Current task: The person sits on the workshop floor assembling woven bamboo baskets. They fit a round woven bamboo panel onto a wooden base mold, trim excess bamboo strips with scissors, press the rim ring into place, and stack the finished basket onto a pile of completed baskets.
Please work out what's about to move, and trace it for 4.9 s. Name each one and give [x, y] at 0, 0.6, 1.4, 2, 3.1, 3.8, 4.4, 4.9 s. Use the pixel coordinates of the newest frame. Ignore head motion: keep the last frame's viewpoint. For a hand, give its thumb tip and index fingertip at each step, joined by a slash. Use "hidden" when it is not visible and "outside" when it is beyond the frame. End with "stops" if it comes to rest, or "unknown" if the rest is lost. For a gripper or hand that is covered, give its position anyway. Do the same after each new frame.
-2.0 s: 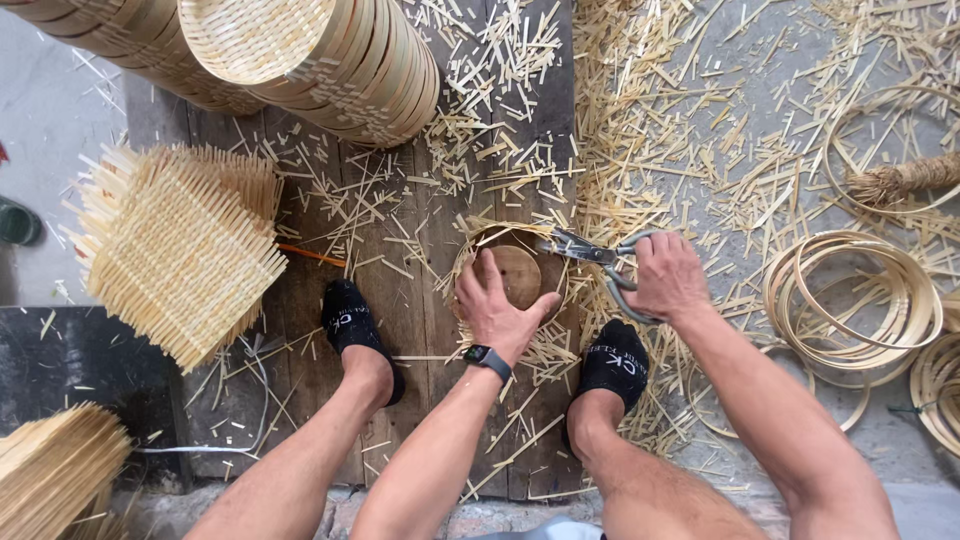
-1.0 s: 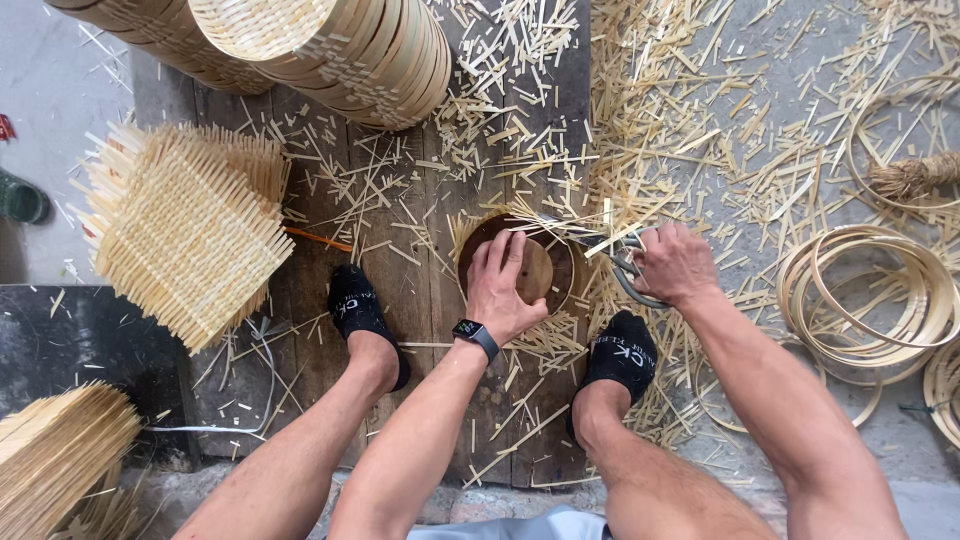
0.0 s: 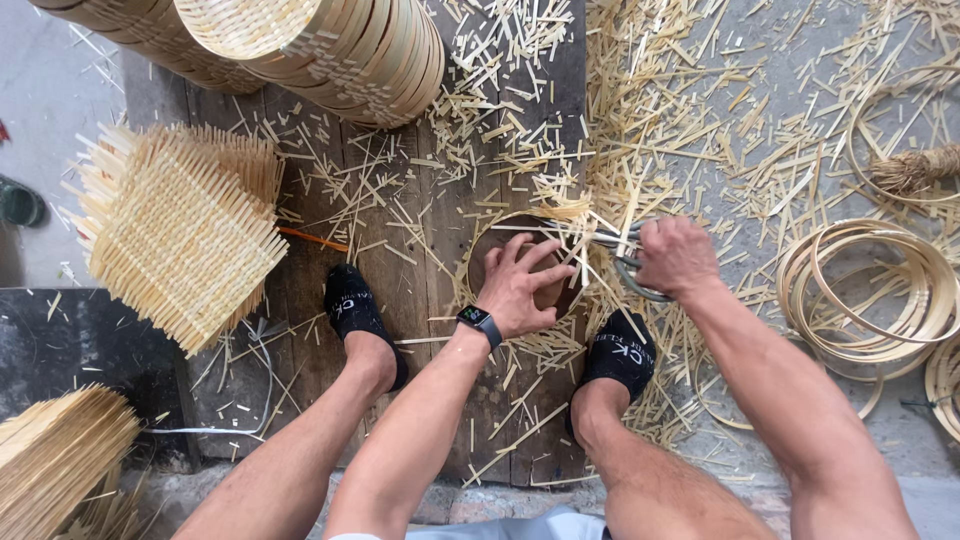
large metal scissors: [618, 247] [695, 208] [703, 215] stops
round dark wooden mold: [523, 270] [528, 275] [540, 282] [546, 275] [586, 279] [628, 275] [559, 269] [563, 270]
round woven bamboo basket: [522, 268] [527, 272] [543, 281] [547, 279] [536, 265] [512, 189] outside outside
left hand: [555, 317]/[578, 276] [542, 276]/[525, 226] [497, 223]/[483, 211] [497, 267]/[498, 269] [480, 242]/[495, 247] [503, 265]/[520, 243] [304, 33]/[308, 29] [303, 55]/[313, 26]
right hand: [651, 246]/[658, 247] [684, 240]/[716, 239] [590, 298]/[606, 293] [603, 276]/[601, 275] [616, 290]/[601, 259] [657, 301]/[642, 265] [628, 277]/[603, 285] [614, 277]/[600, 285]

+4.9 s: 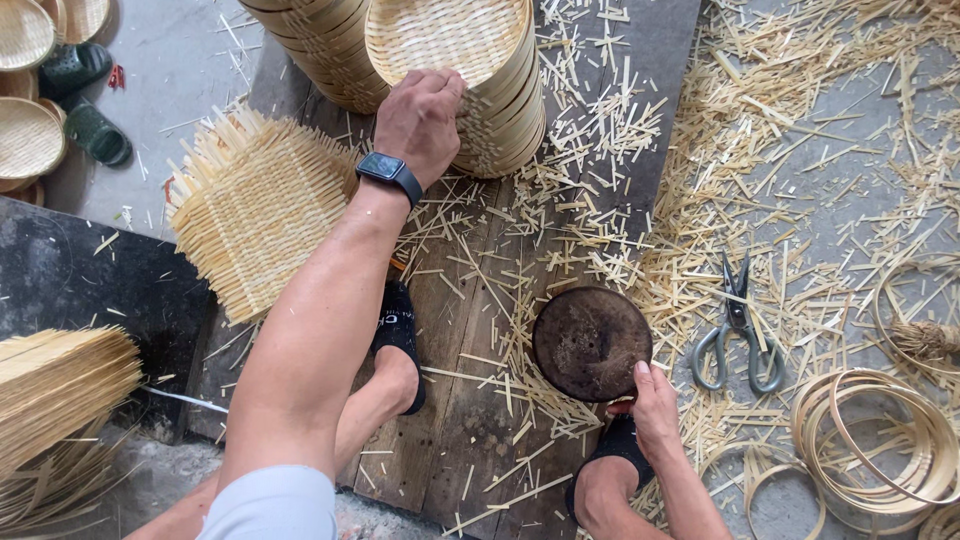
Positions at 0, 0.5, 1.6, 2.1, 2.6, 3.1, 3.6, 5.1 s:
round dark wooden mold: [591, 343] [566, 313] hidden hidden hidden hidden hidden hidden
round woven bamboo basket: [447, 27] [436, 50] stops
woven bamboo panel: [262, 218] [262, 218] [561, 314] stops
thin bamboo rim ring: hidden hidden hidden [880, 439] [669, 422] [623, 488] [597, 298] [567, 323]
left hand: [442, 101]/[458, 81] [345, 276]/[307, 203] [502, 309]/[497, 297] [448, 276]/[419, 251] [628, 304]/[649, 309] [592, 304]/[577, 384] [486, 264]/[523, 270] [498, 275]/[502, 283]
right hand: [641, 363]/[623, 367] [590, 367]/[580, 379] [601, 335]/[613, 325] [819, 429]/[853, 424] [668, 483]/[694, 428] [597, 404]/[607, 393] [735, 303]/[686, 318] [634, 332]/[636, 317]

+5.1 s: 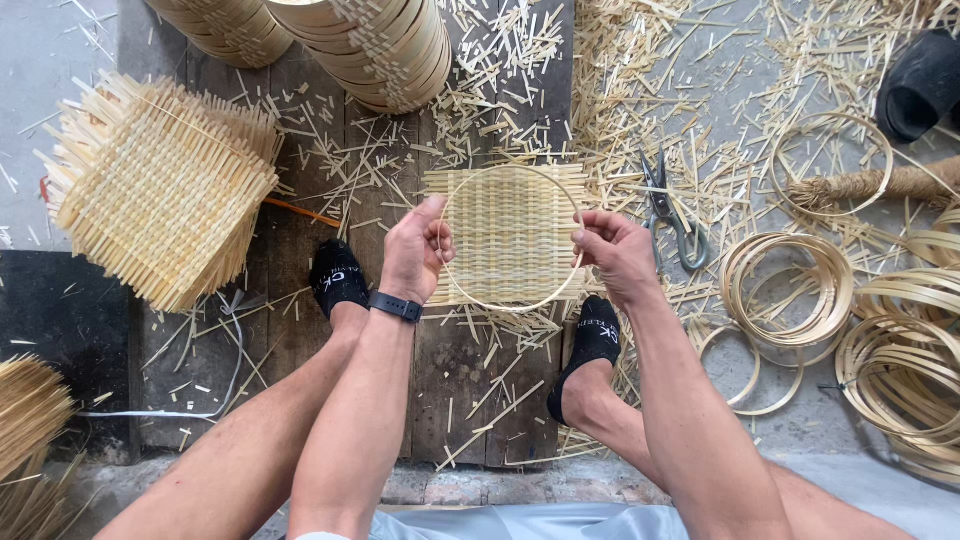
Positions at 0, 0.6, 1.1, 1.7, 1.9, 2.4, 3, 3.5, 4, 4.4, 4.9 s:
large metal scissors: [665, 210] [665, 210] [665, 210] [665, 210] [665, 210] [665, 210] [665, 210] [665, 210] [660, 240] [602, 248] [591, 236]
woven bamboo panel: [504, 235] [504, 235] [504, 235] [504, 235] [507, 222] [516, 223] [509, 237] [516, 237] [530, 225] [525, 241] [519, 246]
left hand: [435, 206]/[441, 214] [448, 240]/[440, 227] [446, 239]/[439, 229] [447, 229]/[442, 229] [507, 185]/[503, 173] [505, 184]/[509, 183] [518, 209]/[498, 189] [501, 313]/[511, 283] [546, 275]/[535, 207] [554, 286]/[512, 210] [541, 286]/[513, 216]
right hand: [573, 232]/[573, 220] [560, 232]/[563, 222] [558, 231]/[563, 222] [556, 244]/[567, 227] [483, 303]/[485, 226] [493, 261]/[502, 211] [590, 159]/[576, 170] [665, 258]/[675, 261] [645, 273]/[646, 265] [599, 278]/[630, 260] [606, 252]/[628, 245]

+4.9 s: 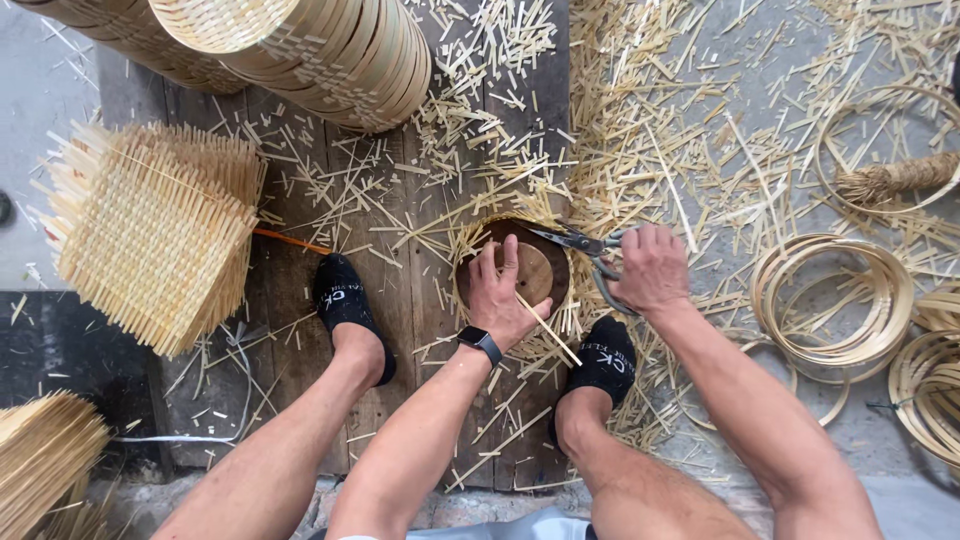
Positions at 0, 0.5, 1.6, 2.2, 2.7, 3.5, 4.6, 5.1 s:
large metal scissors: [597, 251] [597, 247] [593, 243] [627, 255] [602, 267] [592, 246] [584, 247] [601, 252]
left hand: [546, 304]/[510, 233] [528, 317]/[528, 239] [525, 318]/[542, 246] [563, 296]/[496, 241] [560, 291]/[497, 241] [524, 324]/[546, 250] [516, 328]/[557, 280] [527, 329]/[552, 266]
right hand: [618, 262]/[642, 254] [622, 249]/[641, 254] [635, 249]/[646, 252] [630, 285]/[673, 256] [608, 298]/[650, 274] [639, 260]/[651, 259] [625, 259]/[634, 245] [633, 254]/[643, 260]

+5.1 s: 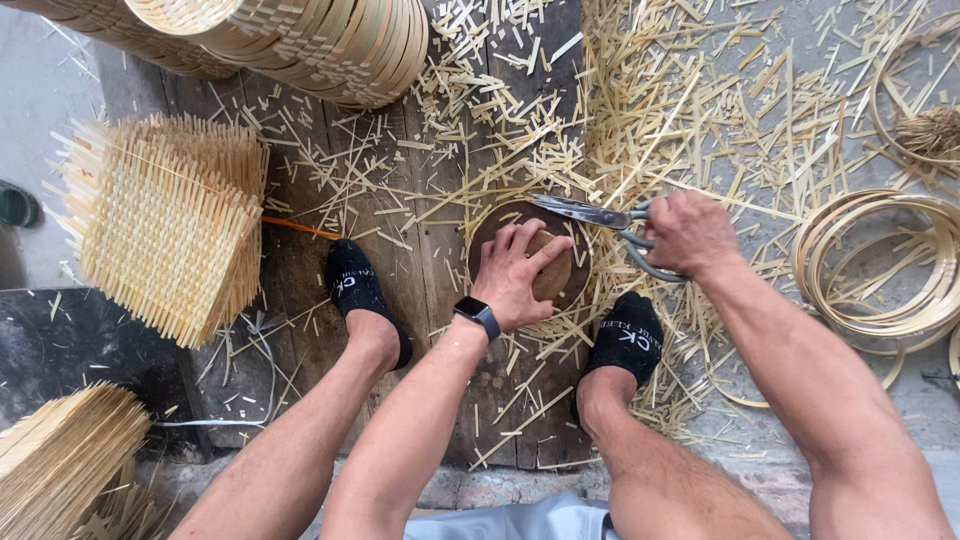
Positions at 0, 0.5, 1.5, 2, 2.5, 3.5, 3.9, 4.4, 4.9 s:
large metal scissors: [622, 222] [708, 176] stops
round dark wooden mold: [530, 258] [532, 262] [545, 261] [545, 246] [579, 263] [579, 251] [560, 244] [545, 233] [549, 228]
woven bamboo panel: [530, 258] [532, 261] [545, 263] [545, 248] [565, 243] [488, 93] outside outside outside
thin bamboo rim ring: hidden [532, 260] [545, 263] [545, 248] [565, 243] [488, 93] outside outside outside
woven bamboo panel: [165, 235] [165, 235] [165, 235] [165, 235] [165, 235] [165, 235] [165, 235] [165, 235] [117, 250]
left hand: [545, 308]/[569, 240] [491, 200]/[486, 201] [499, 257]/[491, 254] [520, 285]/[525, 290] [550, 278]/[537, 241] [463, 196]/[483, 176] outside [282, 194]/[177, 146] [143, 230]/[152, 235]
right hand: [659, 222]/[670, 228] [696, 221]/[755, 189] [593, 278]/[595, 285] [590, 280]/[587, 285] [564, 269]/[588, 241] [594, 272]/[594, 249] [628, 254]/[609, 294] [585, 270]/[562, 273] [581, 288]/[567, 301]

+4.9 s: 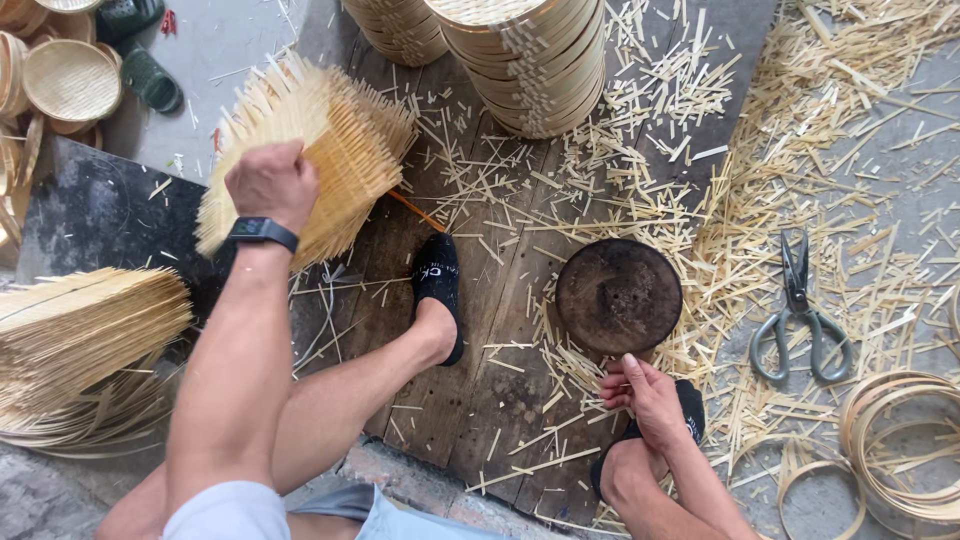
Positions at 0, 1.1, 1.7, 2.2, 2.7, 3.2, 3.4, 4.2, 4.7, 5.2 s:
woven bamboo panel: [270, 162] [586, 290] [621, 294] [621, 294] [621, 294] [621, 294] [621, 294] [621, 294] [621, 294] [633, 286]
thin bamboo rim ring: hidden hidden [928, 441] [768, 416] [671, 375] [631, 288] [614, 291] [613, 292] [613, 296] [623, 300]
left hand: [299, 155]/[302, 162] [538, 279]/[522, 252] [537, 241]/[528, 218] [663, 275]/[681, 296] [617, 280]/[614, 307] [561, 241]/[564, 238] [560, 260]/[558, 250] [559, 267]/[552, 258] [556, 274]/[552, 261] [637, 246]/[637, 241]
right hand: [630, 361]/[609, 369] [732, 331]/[756, 326] [883, 421]/[885, 431] [826, 487]/[816, 465] [769, 315]/[760, 358] [707, 318]/[711, 299] [679, 305]/[687, 296] [677, 308]/[685, 301] [668, 310]/[685, 298] [565, 347]/[593, 284]

